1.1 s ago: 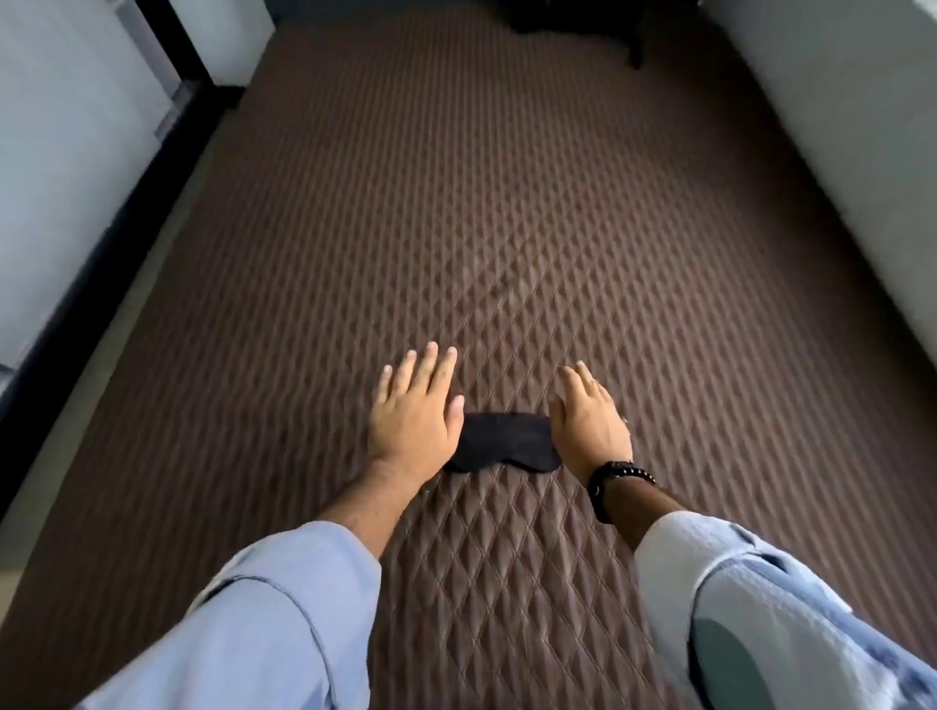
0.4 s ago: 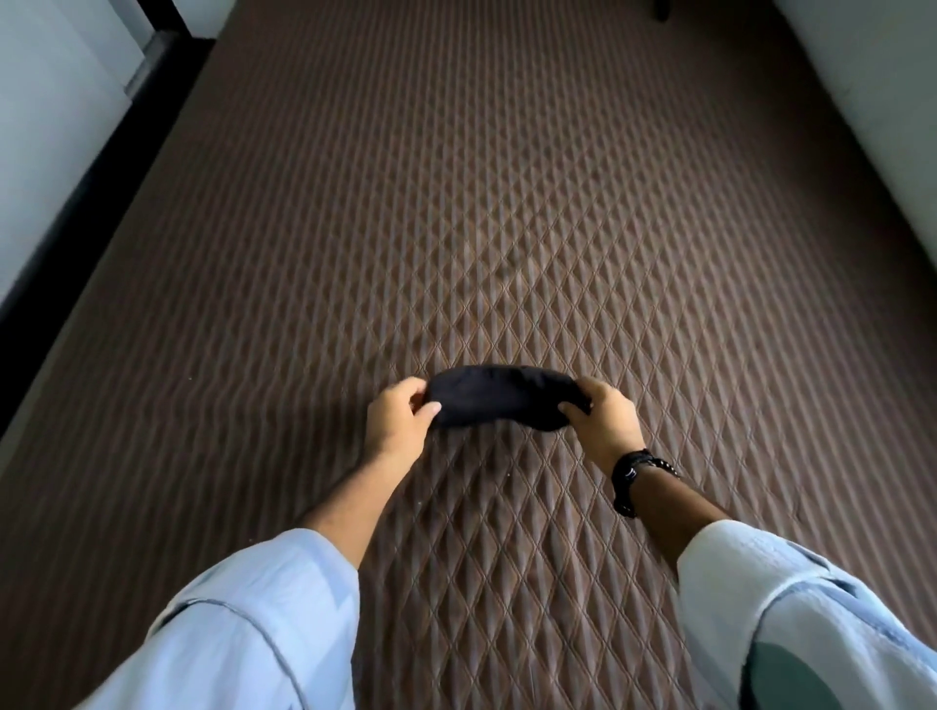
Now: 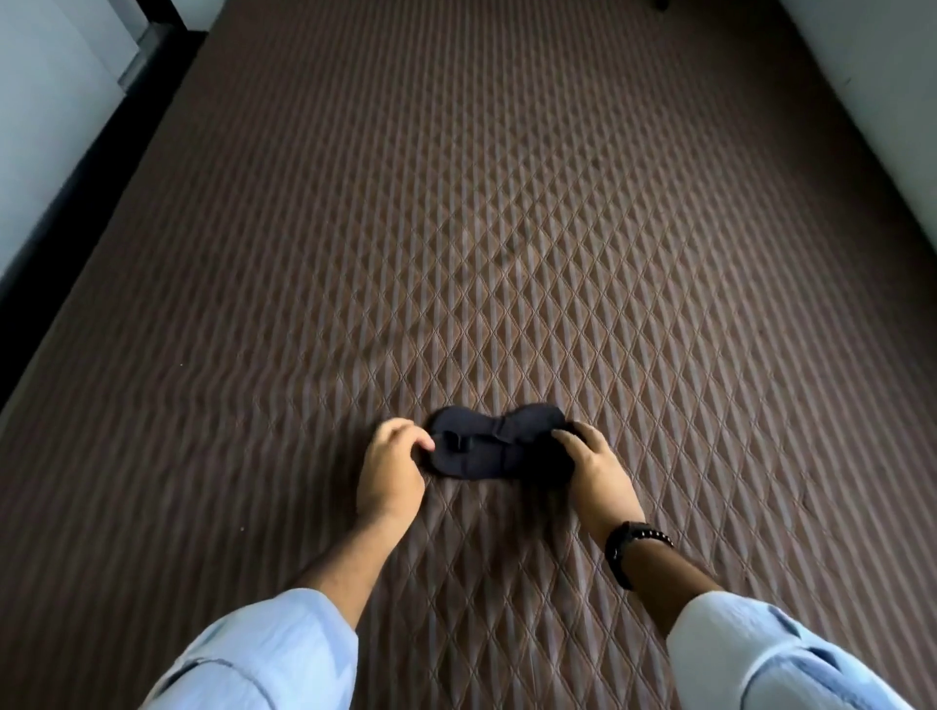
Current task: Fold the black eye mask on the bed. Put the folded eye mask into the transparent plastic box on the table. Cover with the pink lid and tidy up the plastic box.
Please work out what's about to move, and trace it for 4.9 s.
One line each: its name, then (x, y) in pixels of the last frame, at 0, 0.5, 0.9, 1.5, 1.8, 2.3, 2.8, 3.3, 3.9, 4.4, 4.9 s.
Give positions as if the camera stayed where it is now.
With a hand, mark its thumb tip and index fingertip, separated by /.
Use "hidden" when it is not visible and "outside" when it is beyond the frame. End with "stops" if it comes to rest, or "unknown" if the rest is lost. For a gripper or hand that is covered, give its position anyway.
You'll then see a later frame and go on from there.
black eye mask: (501, 444) (509, 443) (548, 438) outside hidden hidden hidden hidden hidden hidden hidden
left hand: (400, 463)/(427, 452) (463, 417)/(456, 412) (547, 451)/(544, 426) outside unknown
right hand: (572, 465)/(552, 432) (559, 441)/(568, 444) (575, 431)/(560, 444) outside unknown

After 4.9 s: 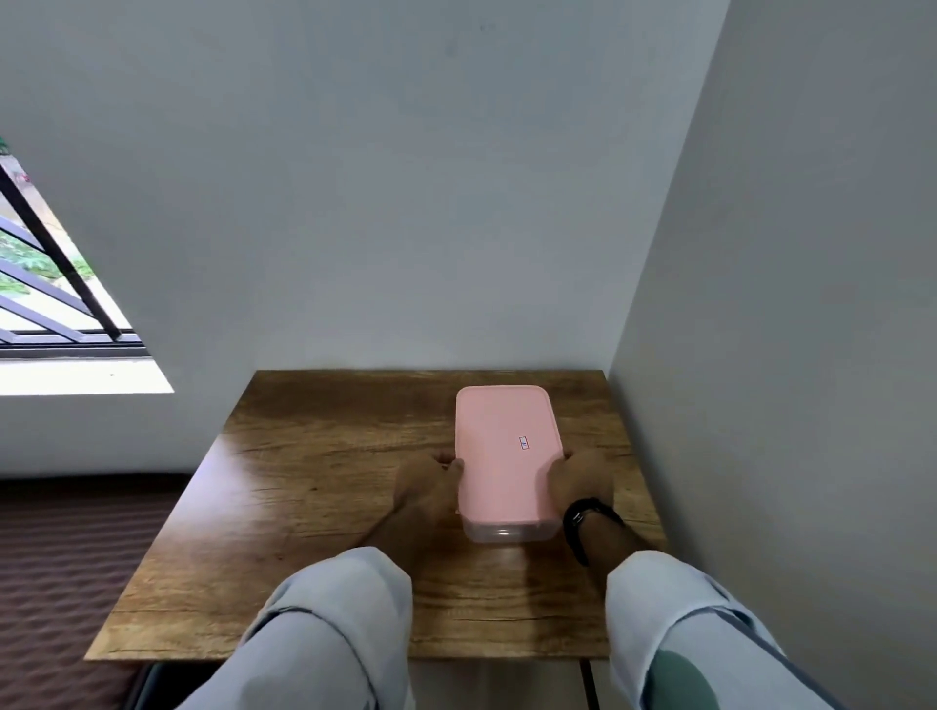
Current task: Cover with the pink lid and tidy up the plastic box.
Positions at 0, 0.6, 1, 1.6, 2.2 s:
left hand: (459, 458)/(456, 456) (455, 435)/(455, 431) (453, 428)/(450, 400) (456, 431)/(453, 401) (460, 466)/(450, 474)
right hand: (565, 459)/(561, 462) (550, 434)/(546, 457) (547, 412)/(540, 429) (544, 397)/(541, 405) (547, 458)/(550, 486)

